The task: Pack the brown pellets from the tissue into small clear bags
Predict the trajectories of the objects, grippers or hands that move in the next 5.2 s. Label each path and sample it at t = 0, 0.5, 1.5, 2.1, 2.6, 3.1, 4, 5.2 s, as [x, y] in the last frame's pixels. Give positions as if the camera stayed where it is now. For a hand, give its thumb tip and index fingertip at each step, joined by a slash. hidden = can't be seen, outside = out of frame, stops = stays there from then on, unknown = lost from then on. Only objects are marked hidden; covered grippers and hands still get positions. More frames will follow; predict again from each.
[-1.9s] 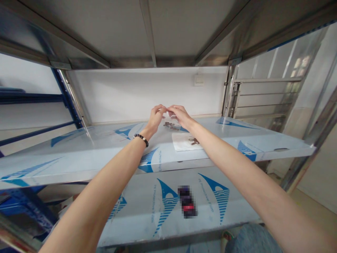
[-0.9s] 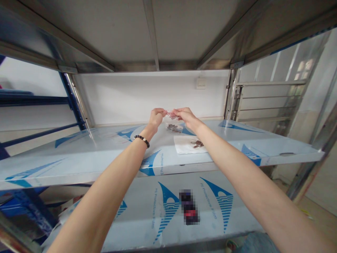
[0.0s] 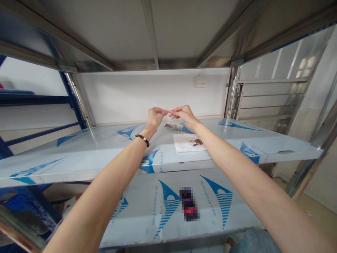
small clear bag with pellets: [168, 122] [167, 118] [176, 128] stops
small clear zip bag: hidden hidden [125, 140] hidden hidden hidden [171, 128] [169, 131]
left hand: [169, 111]/[167, 113] [168, 107]/[166, 110] [123, 144]/[127, 143] [151, 146]/[149, 152] [169, 125]/[170, 128] [170, 124]/[169, 127] [172, 130]/[168, 135] [168, 131]/[167, 136]
right hand: [168, 113]/[170, 114] [167, 109]/[173, 112] [180, 117]/[181, 112] [205, 134]/[205, 137] [203, 144]/[202, 147] [204, 141]/[204, 144] [195, 121]/[192, 115] [174, 130]/[172, 128]

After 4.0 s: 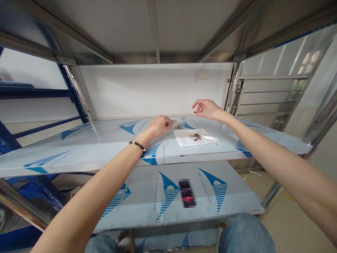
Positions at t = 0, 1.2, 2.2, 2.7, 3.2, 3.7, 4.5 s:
left hand: [173, 126]/[170, 130] [169, 127]/[168, 131] [173, 117]/[169, 123] [171, 119]/[169, 125] [168, 120]/[167, 124] [173, 123]/[170, 128] [172, 121]/[170, 126]
right hand: [196, 117]/[193, 111] [175, 125]/[174, 124] [174, 119]/[175, 119] [175, 118]/[177, 120] [185, 144]/[186, 139] [175, 117]/[178, 117] [175, 121]/[176, 123]

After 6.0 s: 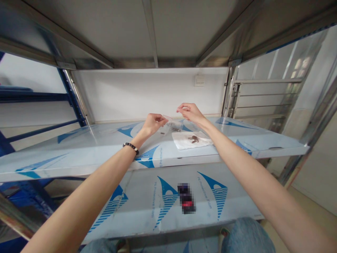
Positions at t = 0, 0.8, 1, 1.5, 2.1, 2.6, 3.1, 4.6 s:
right hand: [174, 112]/[176, 116] [186, 138]/[187, 136] [176, 124]/[179, 124] [172, 118]/[173, 118] [171, 121]/[170, 120] [169, 118]/[169, 121] [196, 135]/[194, 136] [172, 117]/[173, 119]

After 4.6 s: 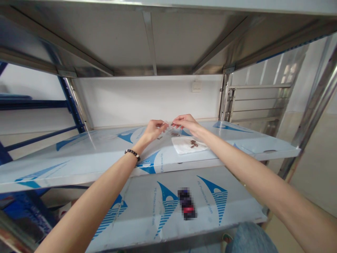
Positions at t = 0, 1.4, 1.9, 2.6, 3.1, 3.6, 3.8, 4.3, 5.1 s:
right hand: [171, 123]/[173, 125] [172, 125]/[172, 125] [170, 128]/[171, 128] [172, 126]/[173, 122] [170, 126]/[172, 125] [173, 126]/[171, 123] [177, 126]/[175, 125] [184, 135]/[184, 136] [192, 145]/[193, 144]

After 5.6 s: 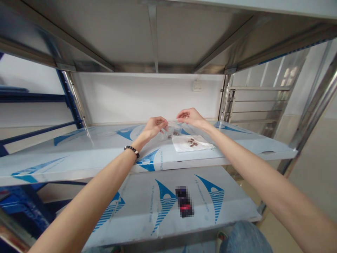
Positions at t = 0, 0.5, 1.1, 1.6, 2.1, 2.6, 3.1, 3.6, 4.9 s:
small clear zip bag: [168, 131] [166, 131] [166, 131] [165, 132] [164, 131] [165, 127] [169, 126] [169, 126] [167, 124]
left hand: [171, 122]/[168, 125] [170, 123]/[168, 126] [169, 122]/[167, 125] [171, 123]/[168, 126] [170, 122]/[170, 126] [170, 122]/[171, 123] [174, 131]/[173, 126] [174, 132]/[175, 128] [172, 126]/[171, 123]
right hand: [177, 122]/[178, 120] [171, 120]/[173, 119] [170, 122]/[170, 122] [170, 122]/[170, 123] [168, 124]/[170, 125] [168, 121]/[170, 123] [171, 117]/[171, 117] [172, 118]/[173, 116] [171, 124]/[171, 109]

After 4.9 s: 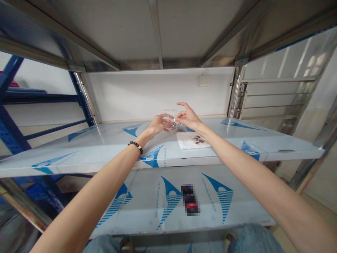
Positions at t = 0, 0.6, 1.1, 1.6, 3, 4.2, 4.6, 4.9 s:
small clear zip bag: [171, 120] [170, 123] [171, 124] [169, 123] [168, 130] stops
left hand: [176, 122]/[175, 120] [171, 116]/[170, 120] [172, 117]/[170, 122] [168, 118]/[168, 121] [168, 123]/[168, 126] [170, 124]/[169, 128] [168, 123]/[168, 128] [169, 122]/[168, 126]
right hand: [175, 121]/[175, 105] [186, 131]/[185, 129] [197, 139]/[192, 134] [184, 126]/[183, 124] [174, 116]/[178, 115] [173, 122]/[174, 120] [172, 125]/[173, 121] [171, 124]/[172, 121]

